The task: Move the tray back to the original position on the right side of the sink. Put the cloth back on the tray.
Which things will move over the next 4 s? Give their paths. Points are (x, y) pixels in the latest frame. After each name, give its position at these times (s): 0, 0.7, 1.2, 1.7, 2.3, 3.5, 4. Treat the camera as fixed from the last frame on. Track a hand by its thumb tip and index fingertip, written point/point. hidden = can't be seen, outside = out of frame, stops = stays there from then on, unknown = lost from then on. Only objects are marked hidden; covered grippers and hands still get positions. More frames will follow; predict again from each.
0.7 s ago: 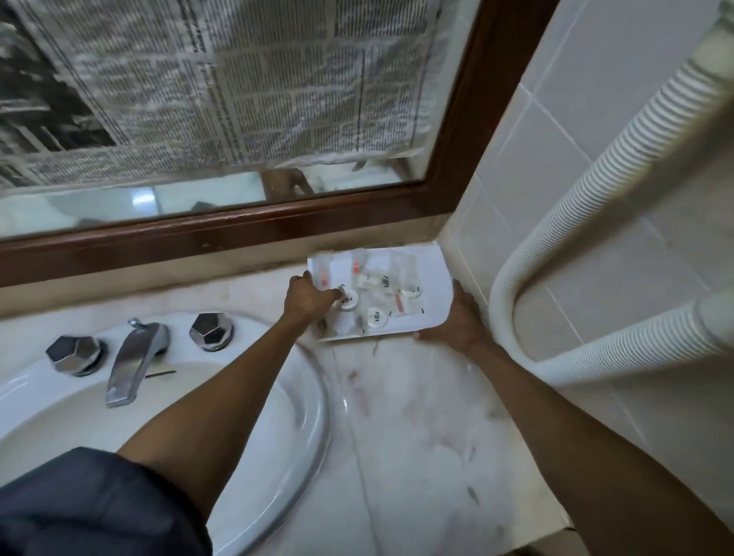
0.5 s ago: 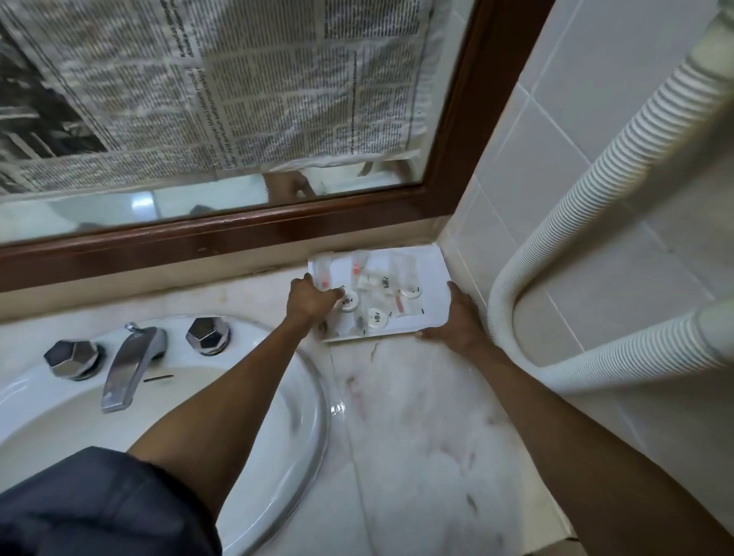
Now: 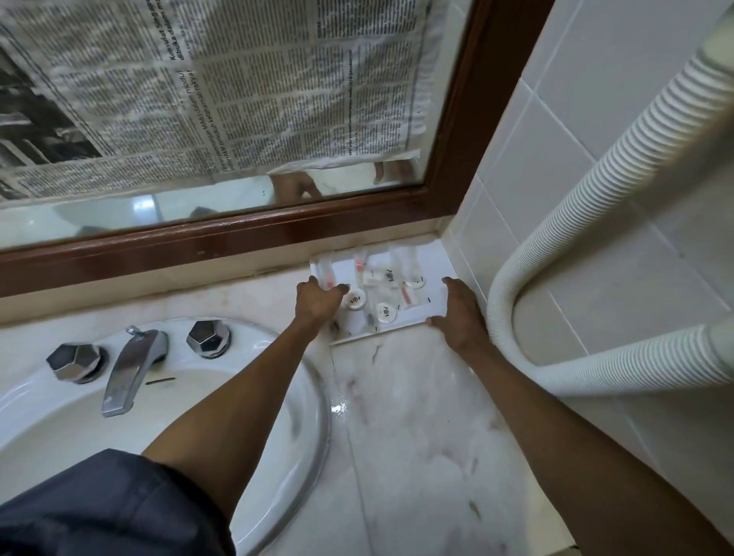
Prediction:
white tray with toiletries: (382, 289) (397, 278) (397, 278) hidden hidden hidden hidden
left hand: (345, 285)/(323, 288) (145, 373)/(157, 361) outside outside outside outside outside
right hand: (431, 321)/(447, 283) (228, 318)/(235, 307) outside outside outside outside outside

